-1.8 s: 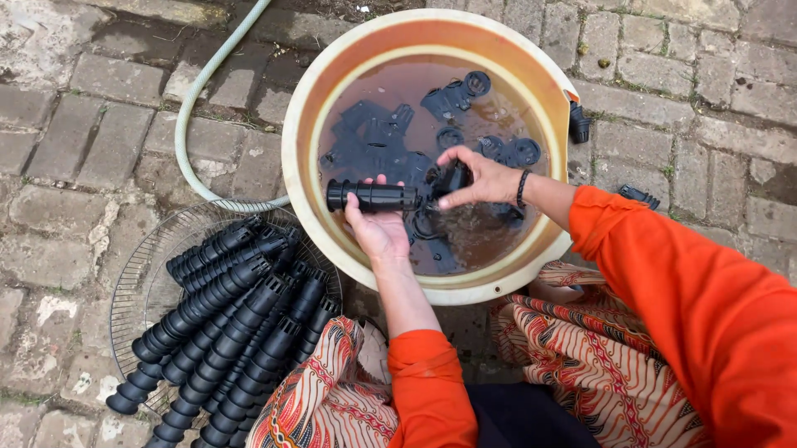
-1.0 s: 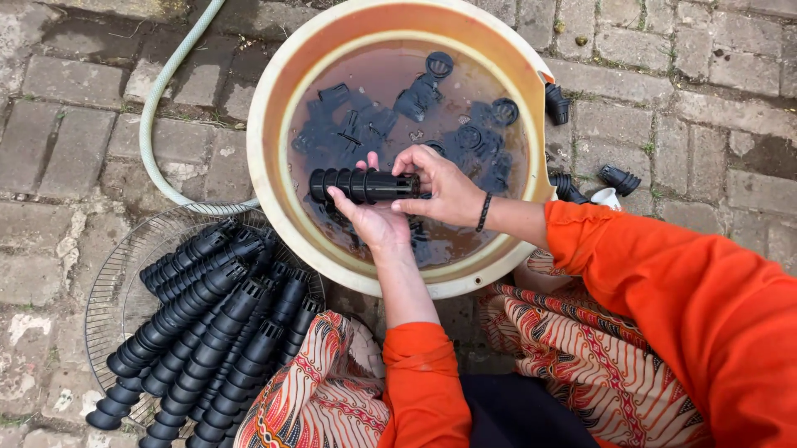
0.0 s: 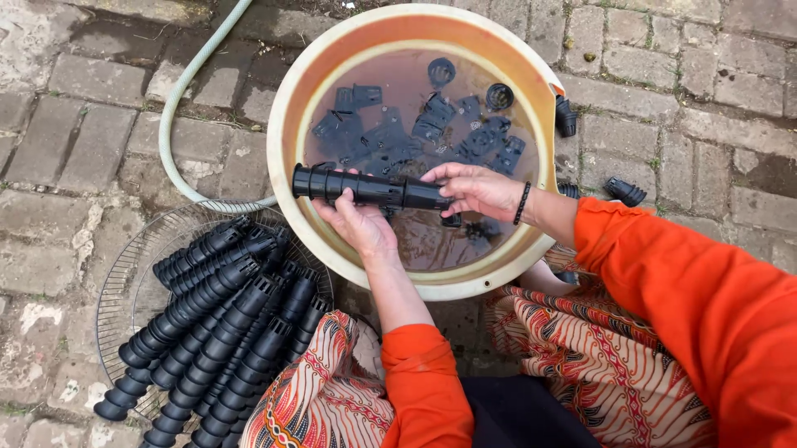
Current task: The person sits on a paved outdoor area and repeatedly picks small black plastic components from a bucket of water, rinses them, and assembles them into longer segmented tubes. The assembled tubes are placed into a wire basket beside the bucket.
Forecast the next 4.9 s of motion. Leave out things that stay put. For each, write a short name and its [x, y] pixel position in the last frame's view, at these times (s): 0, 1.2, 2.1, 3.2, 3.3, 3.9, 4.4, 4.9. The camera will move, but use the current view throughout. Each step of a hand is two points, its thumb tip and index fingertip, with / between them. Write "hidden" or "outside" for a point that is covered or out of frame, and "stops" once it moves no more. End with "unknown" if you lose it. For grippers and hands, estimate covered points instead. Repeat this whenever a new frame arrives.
long stack of black plastic net pots: [355, 188] [363, 198] [359, 198] [362, 192] [361, 193] [354, 190] [351, 195] [298, 121]
small black net pot: hidden hidden hidden [460, 136] [455, 149] [427, 193] hidden hidden
left hand: [345, 192]/[310, 181] [346, 200]/[366, 169] [339, 204]/[351, 160] [350, 196]/[359, 174] [350, 194]/[358, 172] [358, 185]/[349, 176] [359, 192]/[336, 183] [290, 124]/[278, 99]
right hand: [442, 191]/[424, 181] [441, 176]/[425, 170] [459, 176]/[465, 175] [461, 161]/[471, 131] [457, 175]/[465, 148] [439, 207]/[427, 167] [444, 213]/[443, 192] [446, 230]/[442, 207]

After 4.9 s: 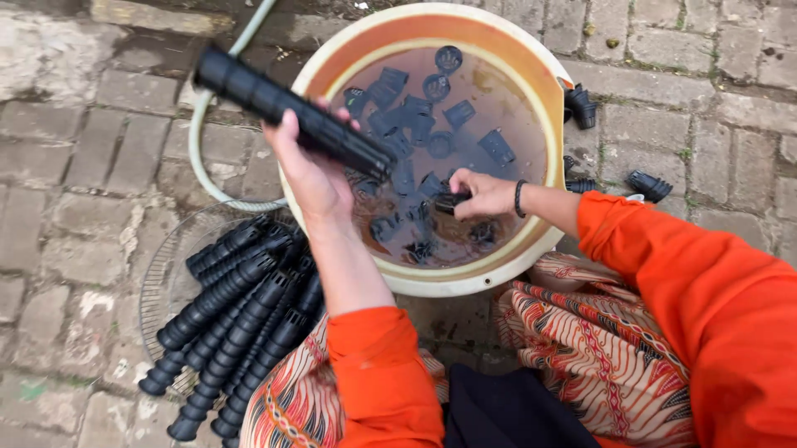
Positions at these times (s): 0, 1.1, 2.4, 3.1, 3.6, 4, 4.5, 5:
long stack of black plastic net pots: [296, 115] [320, 244] [304, 247] [258, 252] [278, 233] [283, 232] [305, 218] [311, 213]
tightly ribbed stack of black net pots: hidden hidden hidden hidden [337, 203] [342, 207] [359, 204] [370, 210]
small black net pot: [452, 202] [427, 184] [401, 249] [389, 199] hidden hidden hidden hidden
small black net pot: hidden hidden hidden hidden hidden hidden [388, 171] [414, 173]
small black net pot: hidden hidden hidden hidden hidden hidden [417, 209] [442, 207]
left hand: [287, 117]/[280, 96] [285, 244]/[313, 221] [316, 244]/[288, 232] [336, 228]/[295, 225] [344, 219]/[308, 210] [350, 222]/[317, 205] [367, 218]/[340, 203] [375, 224]/[350, 205]
right hand: [458, 218]/[454, 195] [420, 155]/[429, 154] [388, 233]/[384, 214] [396, 177]/[382, 183] [403, 135]/[412, 120] [431, 182]/[445, 157] [408, 167]/[408, 159] [426, 181]/[425, 156]

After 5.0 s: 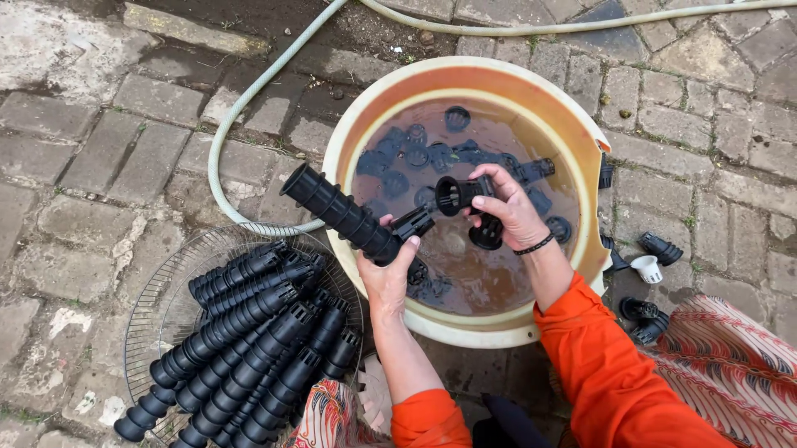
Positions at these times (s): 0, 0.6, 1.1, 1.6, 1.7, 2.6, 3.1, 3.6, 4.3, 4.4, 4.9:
long stack of black plastic net pots: [350, 221] [351, 220] [357, 220] [344, 230] [328, 242] [321, 228] [326, 228] [326, 229] [327, 226] [324, 231] [348, 222]
tightly ribbed stack of black net pots: [411, 225] [414, 225] [423, 222] [413, 219] [397, 219] [389, 208] [391, 212] [393, 211] [399, 211] [393, 210] [423, 223]
small black net pot: [487, 230] [478, 234] [443, 192] hidden hidden hidden hidden hidden hidden hidden hidden
small black net pot: hidden hidden hidden hidden hidden [451, 174] [431, 169] [428, 172] [416, 196] hidden hidden
small black net pot: hidden hidden hidden hidden hidden [446, 206] [431, 208] [434, 213] [428, 237] [440, 231] [446, 207]
left hand: [416, 240]/[390, 218] [418, 238]/[390, 221] [426, 238]/[399, 220] [417, 238]/[387, 224] [400, 239]/[369, 227] [391, 230]/[356, 217] [397, 230]/[364, 218] [395, 231]/[363, 219] [397, 234]/[365, 218] [392, 236]/[362, 220] [408, 246]/[384, 224]
right hand: [475, 202]/[474, 178] [461, 195]/[458, 184] [455, 182]/[451, 174] [429, 219]/[432, 189] [460, 172]/[459, 150] [467, 157]/[439, 180] [459, 157]/[423, 162] [455, 165]/[426, 169] [423, 201]/[407, 203] [431, 199]/[413, 200] [430, 157]/[405, 163]

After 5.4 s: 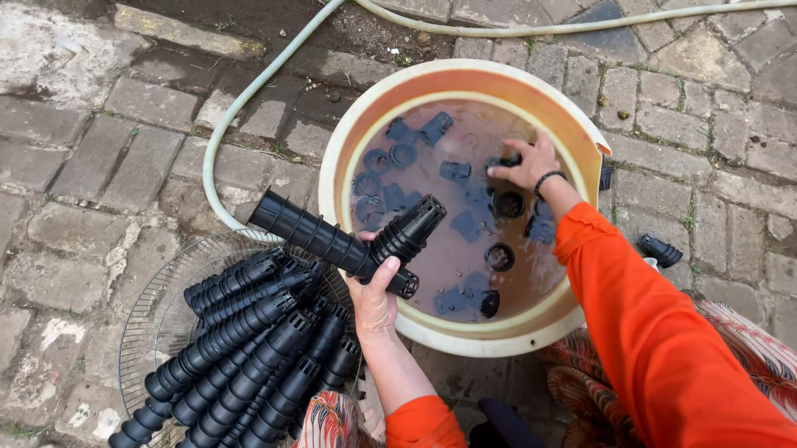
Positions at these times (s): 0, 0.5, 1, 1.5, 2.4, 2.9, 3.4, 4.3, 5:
long stack of black plastic net pots: [333, 245] [336, 237] [337, 240] [317, 261] [327, 262] [326, 264] [329, 269] [361, 241] [337, 260]
tightly ribbed stack of black net pots: [408, 230] [410, 228] [416, 222] [374, 210] [376, 209] [372, 210] [370, 211] [424, 209] [371, 202]
small black net pot: [504, 164] [475, 154] [440, 199] hidden hidden hidden hidden hidden hidden
small black net pot: hidden [466, 191] [435, 235] [421, 245] hidden hidden hidden hidden hidden
small black net pot: hidden hidden hidden hidden hidden [454, 231] [449, 251] hidden hidden
small black net pot: hidden hidden hidden hidden hidden hidden [480, 252] [486, 175] [431, 241]
left hand: [394, 260]/[369, 236] [402, 255]/[373, 234] [401, 253]/[374, 233] [373, 245]/[349, 237] [379, 238]/[350, 234] [376, 240]/[347, 236] [372, 245]/[345, 240] [410, 243]/[391, 226] [369, 242]/[348, 232]
right hand: [489, 173]/[504, 141] [496, 150]/[450, 161] [440, 213]/[414, 199] [436, 243]/[431, 217] [487, 240]/[501, 208] [461, 258]/[454, 229] [466, 271]/[462, 240] [476, 207]/[449, 165] [452, 229]/[442, 221]

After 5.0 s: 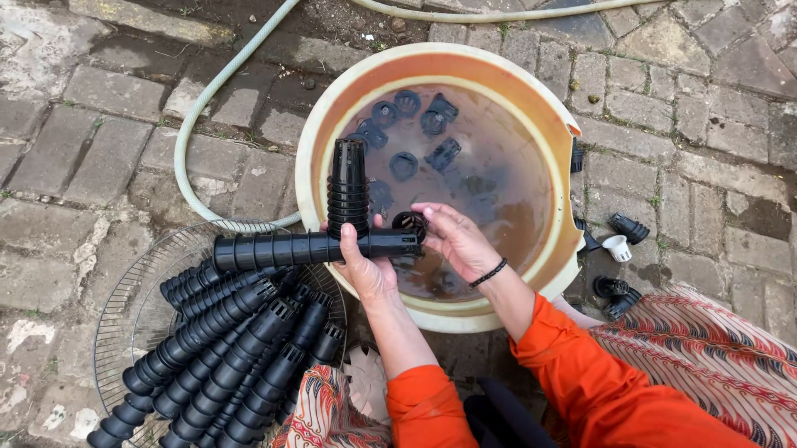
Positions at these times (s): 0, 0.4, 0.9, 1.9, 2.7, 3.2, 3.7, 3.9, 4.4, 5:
long stack of black plastic net pots: [315, 249] [332, 231] [332, 227] [338, 225] [316, 242] [330, 241] [331, 242] [326, 239] [338, 229] [345, 225]
tightly ribbed stack of black net pots: [347, 189] [386, 187] [391, 181] [407, 178] [357, 176] [362, 178] [355, 178] [359, 175] [382, 176] [394, 170]
small black net pot: [410, 227] [430, 136] hidden hidden hidden hidden hidden hidden hidden hidden
small black net pot: hidden hidden hidden hidden [434, 217] [422, 239] hidden hidden hidden hidden
small black net pot: hidden hidden hidden hidden [475, 147] [475, 147] [475, 147] [480, 157] [451, 114] hidden
left hand: [347, 229]/[325, 220] [374, 222]/[352, 211] [380, 221]/[359, 209] [385, 223]/[364, 210] [353, 222]/[333, 216] [358, 222]/[334, 218] [351, 221]/[345, 212] [351, 220]/[331, 213] [369, 216]/[347, 210] [377, 214]/[360, 207]
right hand: [430, 214]/[419, 206] [443, 146]/[440, 117] [462, 194]/[459, 178] [440, 144]/[447, 115] [437, 226]/[432, 214] [411, 261]/[405, 230] [441, 183]/[433, 178] [480, 175]/[484, 140] [461, 129]/[455, 106] [471, 145]/[469, 111]

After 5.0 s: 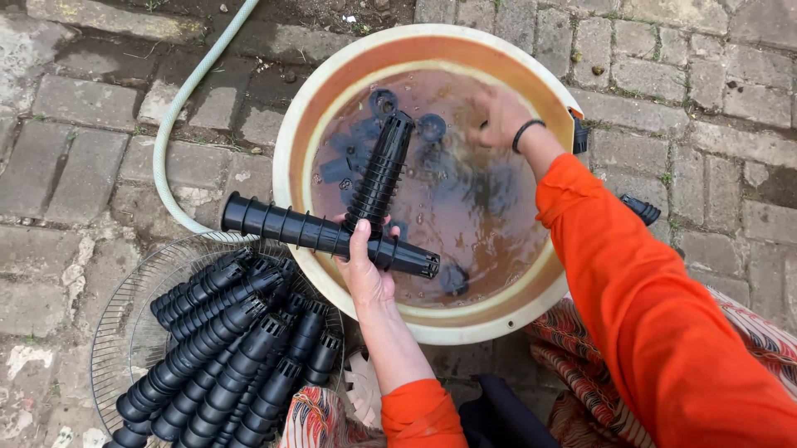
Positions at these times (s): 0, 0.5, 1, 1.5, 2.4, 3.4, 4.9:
long stack of black plastic net pots: [330, 236] [335, 234] [333, 237] [327, 242] [319, 236] [356, 223] [349, 223]
tightly ribbed stack of black net pots: [380, 173] [388, 180] [383, 179] [374, 177] [359, 167] [437, 175] [413, 170]
small black net pot: hidden [448, 104] [421, 110] hidden hidden hidden hidden
small black net pot: hidden hidden hidden hidden [436, 172] [477, 132] hidden
small black net pot: hidden hidden hidden hidden [464, 183] [505, 155] [490, 124]
left hand: [363, 224]/[347, 215] [371, 221]/[354, 215] [369, 223]/[352, 217] [363, 225]/[344, 220] [347, 217]/[331, 215] [396, 223]/[379, 211] [381, 215]/[365, 207]
right hand: [468, 134]/[465, 96] [465, 96]/[451, 98] [439, 111]/[430, 88] [436, 120]/[443, 97] [444, 160]/[424, 159] [496, 118]/[468, 127] [486, 148]/[489, 98]

